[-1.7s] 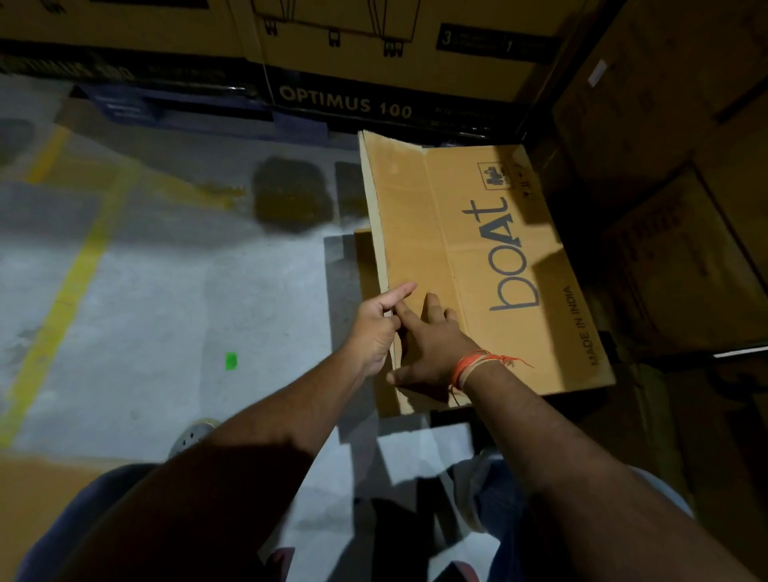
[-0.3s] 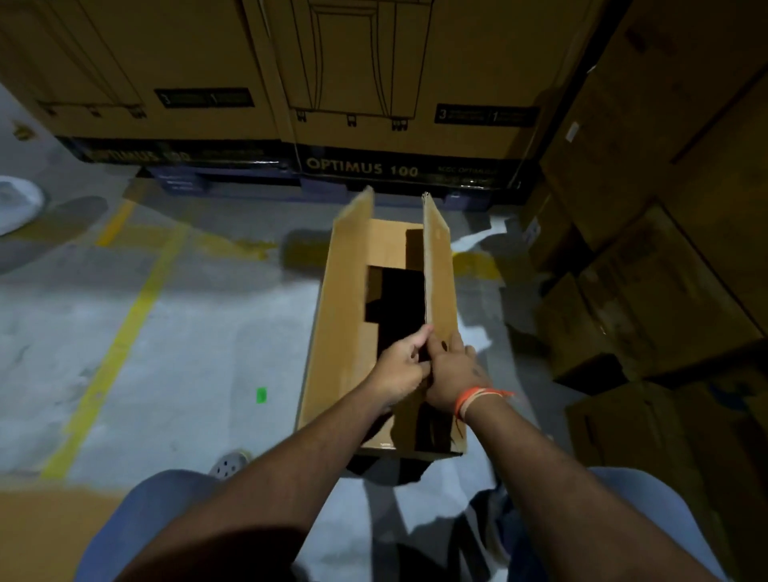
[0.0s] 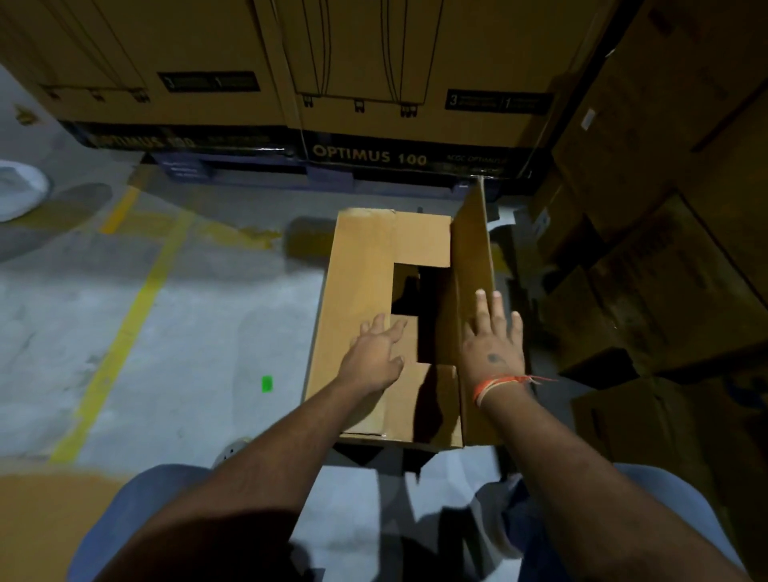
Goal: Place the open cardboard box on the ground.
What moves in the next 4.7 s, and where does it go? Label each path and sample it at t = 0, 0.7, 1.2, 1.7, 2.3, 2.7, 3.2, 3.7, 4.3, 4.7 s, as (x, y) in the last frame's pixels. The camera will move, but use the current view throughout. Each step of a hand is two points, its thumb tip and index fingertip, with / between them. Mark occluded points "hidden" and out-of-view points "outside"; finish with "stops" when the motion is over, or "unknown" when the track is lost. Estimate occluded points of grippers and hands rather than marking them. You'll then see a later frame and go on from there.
brown boAt cardboard box: (402, 326) (407, 325) (403, 326) (386, 327) (389, 325) (388, 330) (388, 335) (386, 365) (386, 326) (393, 329)
left hand: (401, 358)/(400, 316) (398, 392)/(382, 338) (347, 363)/(358, 320) (303, 406)/(290, 362) (351, 365)/(335, 354) (370, 413)/(370, 393) (339, 443)/(354, 434) (385, 438)/(389, 415) (359, 236)/(344, 227) (347, 260)/(349, 216)
right hand: (472, 347)/(467, 312) (426, 387)/(445, 360) (430, 391)/(444, 370) (429, 405)/(441, 360) (419, 379)/(436, 362) (419, 412)/(421, 382) (438, 447)/(418, 429) (408, 415)/(402, 398) (445, 245)/(454, 229) (438, 263)/(443, 221)

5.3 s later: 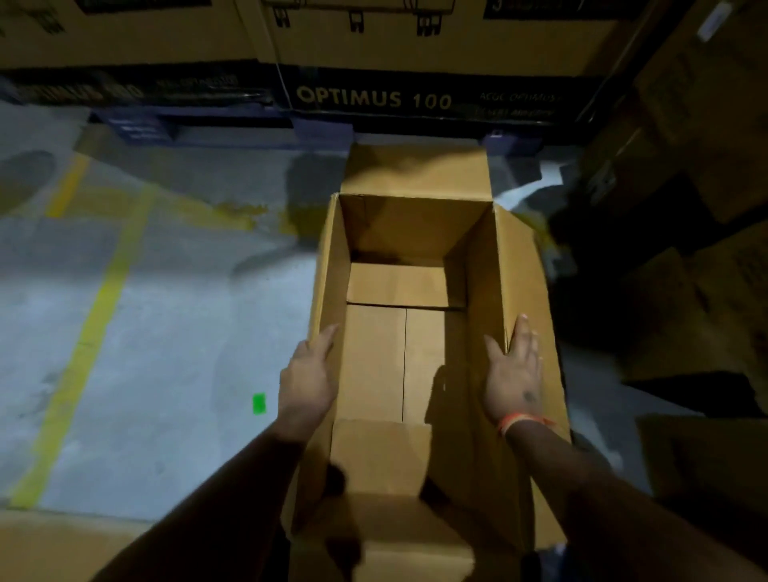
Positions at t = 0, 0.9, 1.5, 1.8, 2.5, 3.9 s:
brown boAt cardboard box: (414, 360) (425, 350) (430, 315) (419, 340) (403, 390) (379, 398)
left hand: (326, 362)/(328, 318) (225, 338)/(235, 246) (231, 291)/(244, 199) (268, 299)/(284, 234) (292, 489)/(265, 492) (160, 443)/(199, 439)
right hand: (506, 378)/(489, 326) (381, 432)/(385, 383) (399, 419)/(406, 396) (418, 435)/(418, 397) (624, 416)/(658, 386) (675, 456)/(675, 442)

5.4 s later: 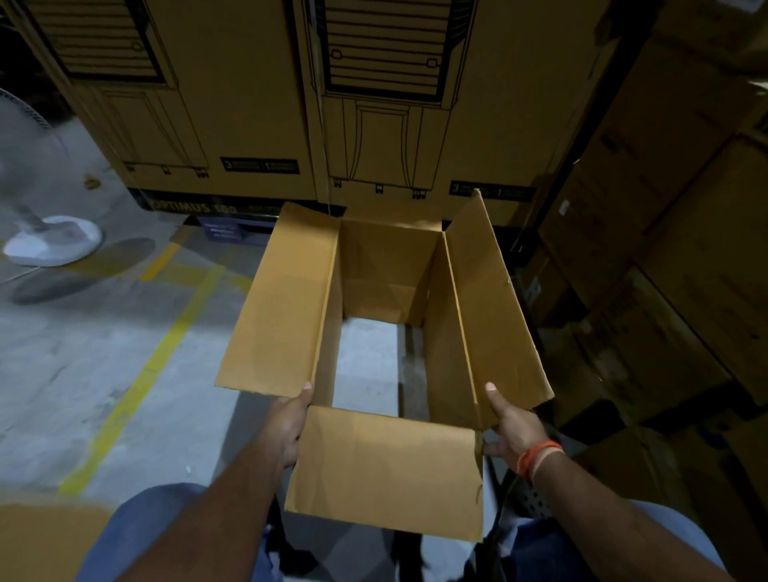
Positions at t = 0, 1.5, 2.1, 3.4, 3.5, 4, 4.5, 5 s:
brown boAt cardboard box: (384, 354) (417, 378) (408, 371) (392, 385) stops
left hand: (313, 384)/(324, 401) (394, 339)/(390, 350) (420, 358)/(418, 357) (358, 427)/(356, 395) (361, 425)/(361, 394) (377, 435)/(378, 404) (360, 404)/(354, 393) (329, 402)/(301, 394)
right hand: (485, 382)/(490, 392) (462, 479)/(464, 485) (441, 532)/(435, 422) (424, 460)/(426, 416) (422, 451)/(423, 411) (409, 443)/(403, 405) (437, 416)/(437, 390) (458, 413)/(482, 410)

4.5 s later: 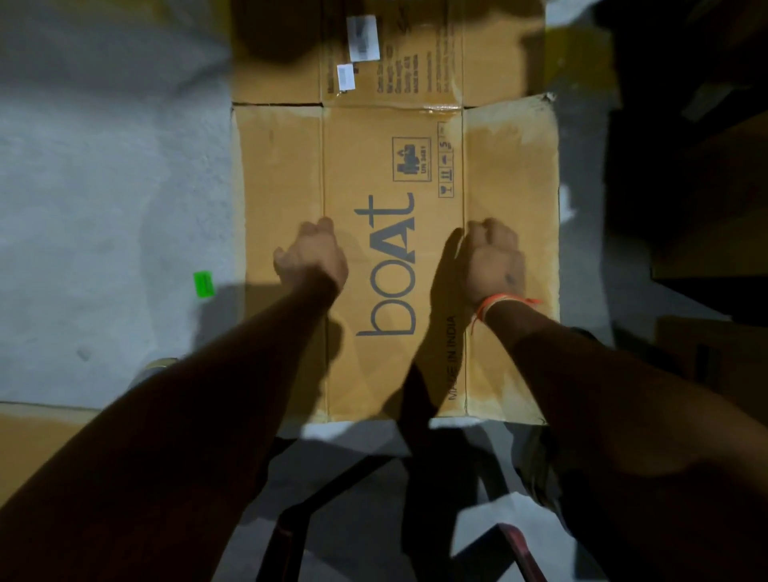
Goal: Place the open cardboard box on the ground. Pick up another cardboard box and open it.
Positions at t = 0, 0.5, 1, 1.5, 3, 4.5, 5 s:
brown boAt cardboard box: (394, 204) (394, 200) (394, 200) (394, 204) outside hidden hidden
left hand: (336, 248)/(324, 227) (282, 242)/(229, 229) (270, 249)/(235, 242) (261, 250)/(242, 240) outside unknown
right hand: (470, 266)/(474, 221) (504, 258)/(545, 250) (508, 264)/(541, 267) (516, 265)/(542, 262) outside unknown

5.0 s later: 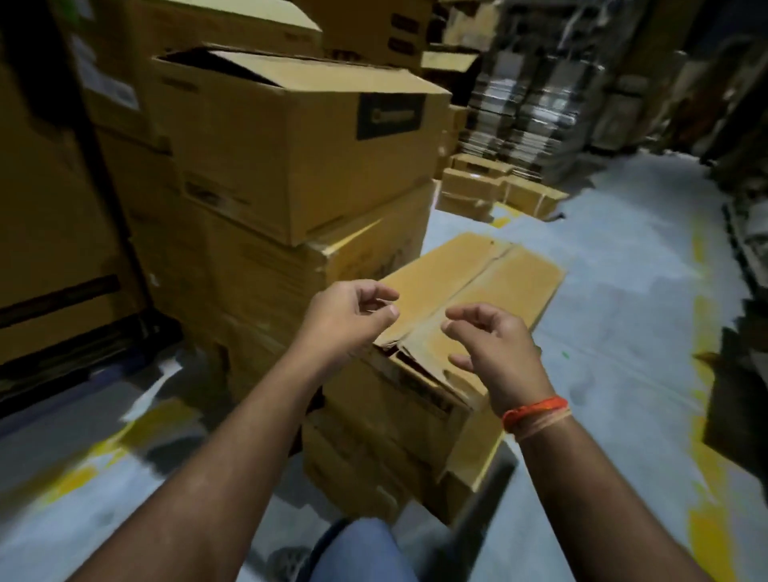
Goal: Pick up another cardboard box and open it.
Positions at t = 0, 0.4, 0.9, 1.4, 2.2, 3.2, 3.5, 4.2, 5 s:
brown Crompton cardboard box: (450, 342) (451, 333) (449, 334) (392, 354) outside outside outside outside outside
left hand: (398, 308)/(401, 297) (444, 289)/(408, 267) (456, 303)/(422, 265) (407, 292)/(390, 228) outside outside outside outside outside
right hand: (445, 323)/(443, 315) (488, 310)/(512, 303) (481, 319)/(521, 303) (452, 328)/(526, 308) outside outside/(36, 578) outside/(79, 581) outside/(50, 539) outside/(30, 563)

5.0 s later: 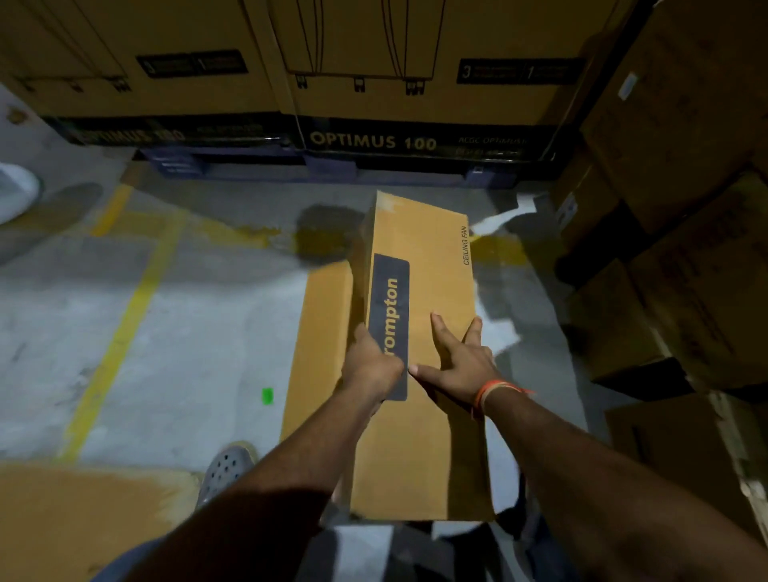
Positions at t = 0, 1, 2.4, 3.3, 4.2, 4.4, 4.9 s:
brown Crompton cardboard box: (402, 360) (427, 355) (395, 348) (398, 337) stops
left hand: (399, 360)/(379, 333) (399, 369)/(397, 343) (367, 384)/(363, 392) (383, 474)/(398, 460) (395, 262)/(394, 265) (399, 238)/(380, 223) (373, 258)/(380, 208)
right hand: (409, 368)/(434, 312) (436, 398)/(432, 371) (431, 395)/(450, 400) (437, 476)/(409, 439) (450, 264)/(445, 270) (442, 231)/(446, 226) (444, 268)/(442, 213)

